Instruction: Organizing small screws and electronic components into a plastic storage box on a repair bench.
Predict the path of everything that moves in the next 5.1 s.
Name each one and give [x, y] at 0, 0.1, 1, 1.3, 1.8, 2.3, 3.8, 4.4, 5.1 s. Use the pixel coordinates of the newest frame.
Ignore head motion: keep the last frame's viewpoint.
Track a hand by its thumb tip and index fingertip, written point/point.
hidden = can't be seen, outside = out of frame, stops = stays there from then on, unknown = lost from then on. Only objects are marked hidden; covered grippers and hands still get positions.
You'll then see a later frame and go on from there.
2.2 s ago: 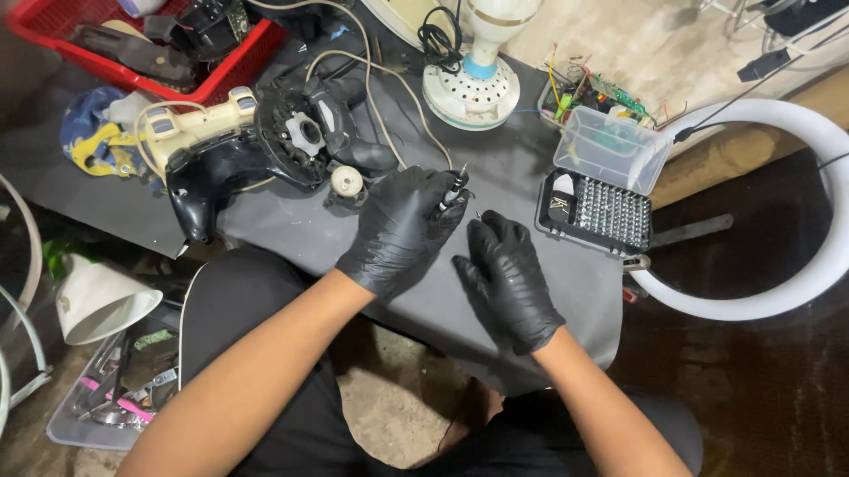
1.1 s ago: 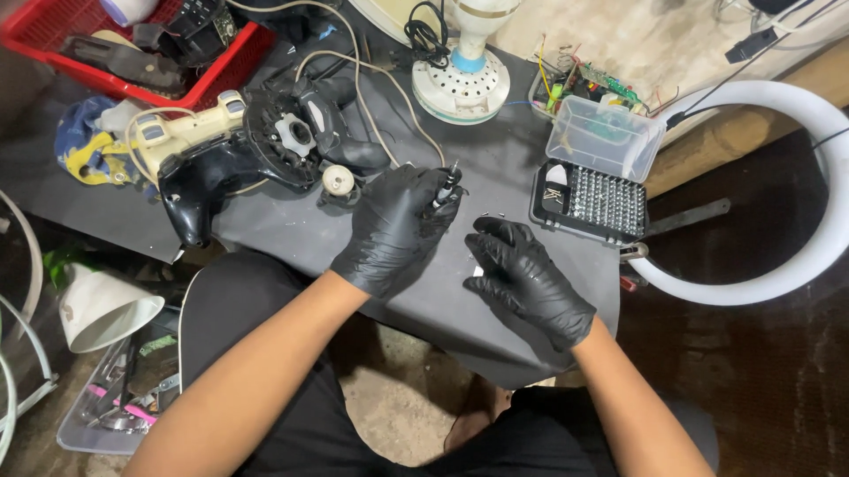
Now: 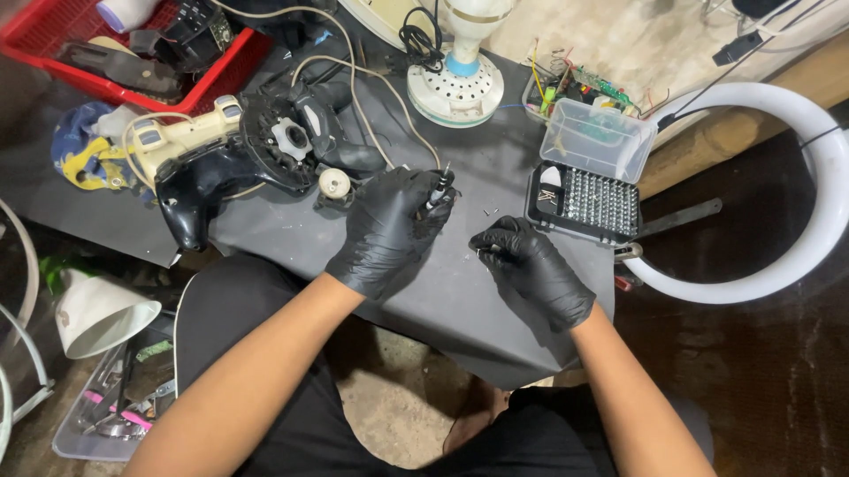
black screwdriver bit case with clear lids: [586, 196] [586, 196] [586, 196] [586, 196] [586, 196] [586, 196] [577, 196] [563, 202] [560, 197]
silver and black precision screwdriver: [435, 197] [435, 197] [442, 201] [443, 201] [443, 200] [447, 207] hidden [433, 258] [433, 258]
left hand: [447, 200]/[441, 194] [444, 202]/[440, 197] [451, 211]/[447, 201] [453, 209]/[446, 200] [452, 206]/[447, 198] [456, 216]/[448, 204] [492, 239]/[501, 196] [517, 237]/[522, 156] [503, 233]/[522, 143]
right hand: [480, 255]/[469, 245] [480, 254]/[469, 245] [552, 199]/[555, 185] [547, 195]/[552, 179] [526, 216]/[532, 195] [474, 251]/[469, 238] [614, 193]/[614, 201] [602, 193]/[600, 207] [585, 176]/[586, 186]

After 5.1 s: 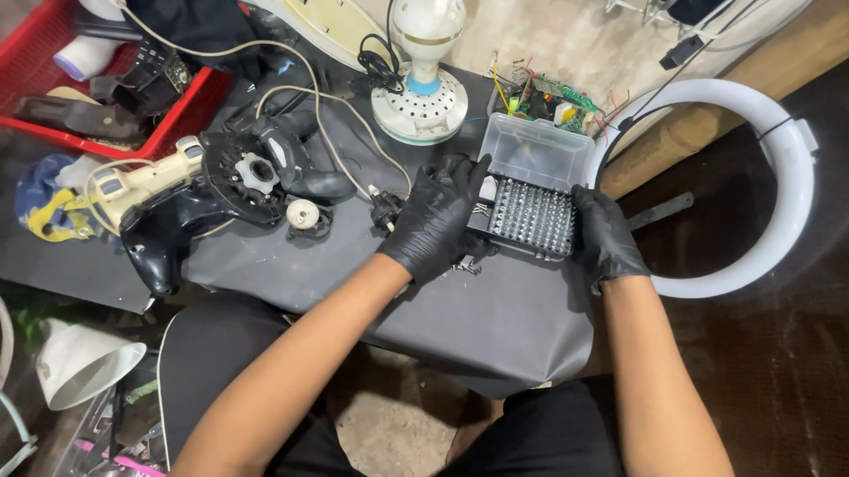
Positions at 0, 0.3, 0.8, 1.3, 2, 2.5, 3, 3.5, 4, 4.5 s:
black screwdriver bit case with clear lids: [524, 209] [521, 206] [504, 204] [499, 200] [486, 194] [480, 196] [479, 197] [523, 189] [526, 198] [517, 198]
left hand: [477, 246]/[487, 157] [478, 250]/[483, 152] [482, 242]/[474, 171] [477, 233]/[464, 151] [471, 213]/[451, 131] [484, 209]/[447, 134] [476, 224]/[463, 153] [498, 217]/[481, 170] [499, 246]/[483, 159] [490, 232]/[473, 167]
right hand: [550, 184]/[555, 193] [560, 178]/[567, 186] [554, 179]/[550, 185] [573, 157]/[547, 165] [526, 192]/[531, 165] [521, 194]/[528, 169] [500, 249]/[524, 156] [524, 235]/[550, 163] [524, 251]/[541, 182] [571, 164]/[573, 151]

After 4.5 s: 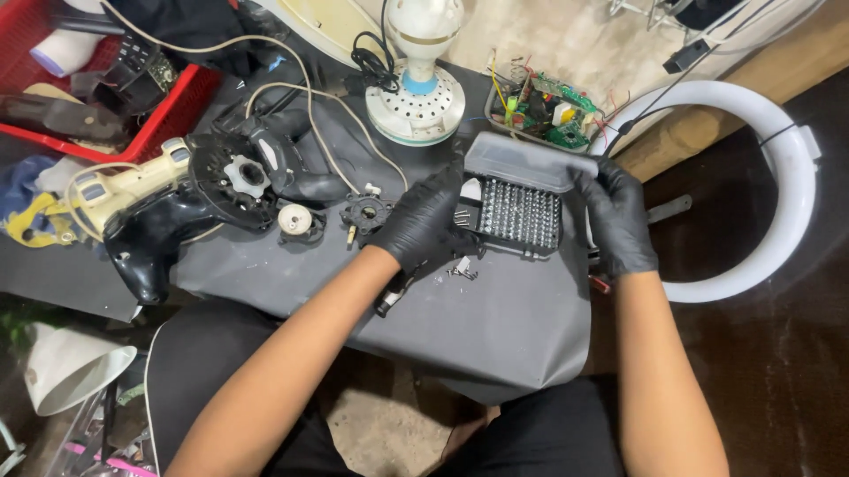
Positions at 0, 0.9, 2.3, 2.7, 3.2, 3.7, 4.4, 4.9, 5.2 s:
black screwdriver bit case with clear lids: [513, 209] [489, 205] [509, 211] [509, 209] [507, 209] [509, 209] [507, 210] [510, 212] [501, 212]
silver and black precision screwdriver: [401, 289] [417, 244] [461, 241] [461, 239] [461, 235] [453, 230] [452, 229] [427, 220] [414, 209]
left hand: [485, 240]/[468, 172] [414, 269]/[406, 270] [462, 265]/[456, 244] [459, 260]/[450, 239] [461, 257]/[453, 238] [451, 253]/[444, 233] [447, 250]/[443, 238] [426, 234]/[424, 226] [413, 233]/[408, 215]
right hand: [568, 169]/[570, 156] [500, 199]/[503, 174] [559, 220]/[567, 211] [559, 232]/[562, 220] [557, 235]/[556, 226] [554, 232]/[558, 231] [564, 179]/[576, 167] [584, 170]/[565, 169] [499, 214]/[518, 174]

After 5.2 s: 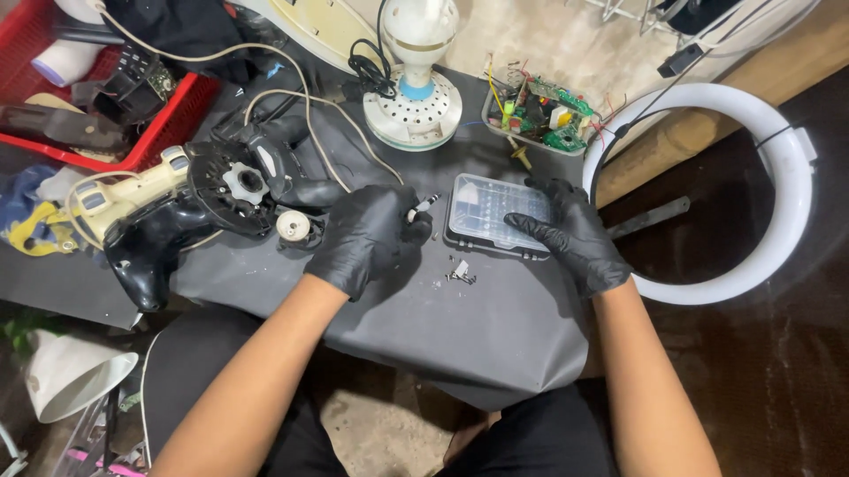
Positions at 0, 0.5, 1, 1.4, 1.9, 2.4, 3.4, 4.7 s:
black screwdriver bit case with clear lids: [500, 216] [492, 213] [486, 206] [543, 203] [514, 229] [497, 228] [516, 233] [516, 231]
silver and black precision screwdriver: [413, 213] [413, 215] [403, 214] [413, 210] [423, 215] [443, 236] [438, 226] [458, 246]
left hand: [412, 238]/[407, 219] [418, 230]/[408, 216] [413, 222]/[407, 219] [423, 224]/[418, 221] [434, 230]/[429, 225] [457, 255]/[439, 225] [435, 238]/[429, 228] [468, 259]/[462, 232]
right hand: [498, 217]/[517, 178] [482, 249]/[495, 175] [470, 267]/[485, 153] [538, 239]/[596, 152] [537, 262]/[572, 188] [503, 267]/[490, 218] [487, 252]/[546, 181] [506, 279]/[533, 211]

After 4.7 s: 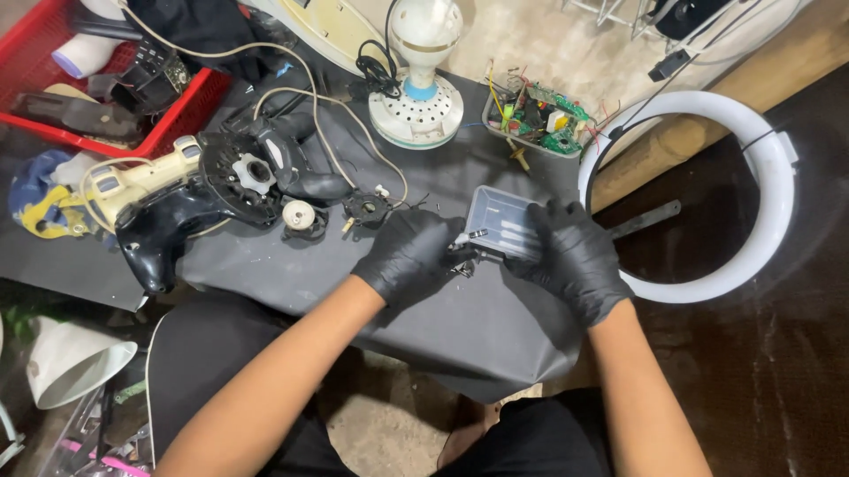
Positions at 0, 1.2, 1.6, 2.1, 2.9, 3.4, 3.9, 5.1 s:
black screwdriver bit case with clear lids: [513, 228] [513, 228] [516, 230] [522, 239] [515, 236] [532, 221] [519, 236] [517, 237]
silver and black precision screwdriver: [458, 241] [462, 243] [463, 243] [463, 240] [445, 213] [473, 212] [519, 215] [522, 220]
left hand: [467, 253]/[462, 228] [450, 262]/[444, 255] [452, 260]/[444, 254] [456, 255]/[449, 246] [472, 191]/[473, 231] [491, 204]/[500, 181] [481, 240]/[477, 239] [472, 253]/[465, 257]
right hand: [503, 275]/[530, 209] [501, 270]/[519, 250] [510, 266]/[523, 229] [566, 201]/[565, 184] [533, 185]/[549, 164] [473, 244]/[471, 224] [538, 228]/[533, 215] [554, 233]/[543, 220]

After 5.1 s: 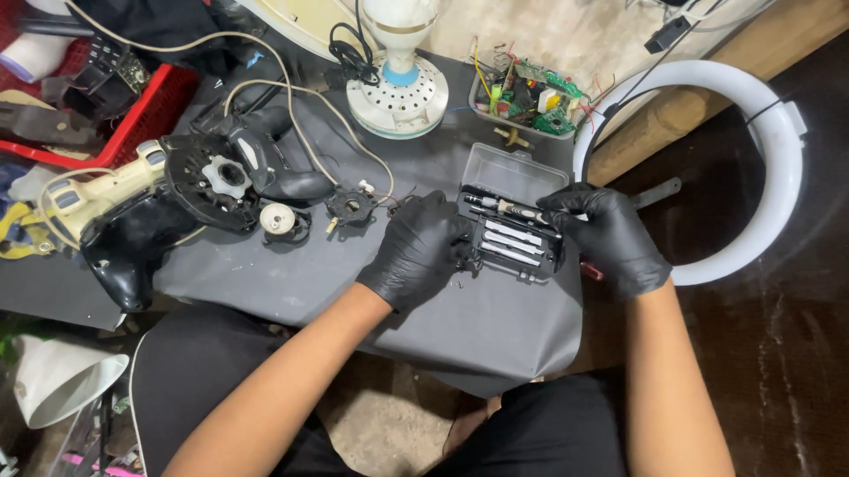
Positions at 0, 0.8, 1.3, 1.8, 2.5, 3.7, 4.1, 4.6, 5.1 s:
silver and black precision screwdriver: [515, 209] [521, 206] [501, 194] [493, 199] [492, 191] [497, 194] [497, 195] [497, 196] [510, 204]
left hand: [463, 248]/[456, 252] [486, 213]/[496, 173] [468, 222]/[471, 197] [464, 215]/[462, 201] [451, 201]/[461, 188] [456, 204]/[468, 190] [459, 204]/[469, 189] [458, 206]/[471, 188] [478, 218]/[488, 196]
right hand: [548, 222]/[536, 208] [553, 219]/[549, 209] [563, 226]/[566, 217] [549, 217]/[556, 207] [540, 217]/[536, 203] [558, 257]/[556, 238] [560, 264]/[555, 245] [555, 260]/[549, 248] [555, 224]/[559, 187]

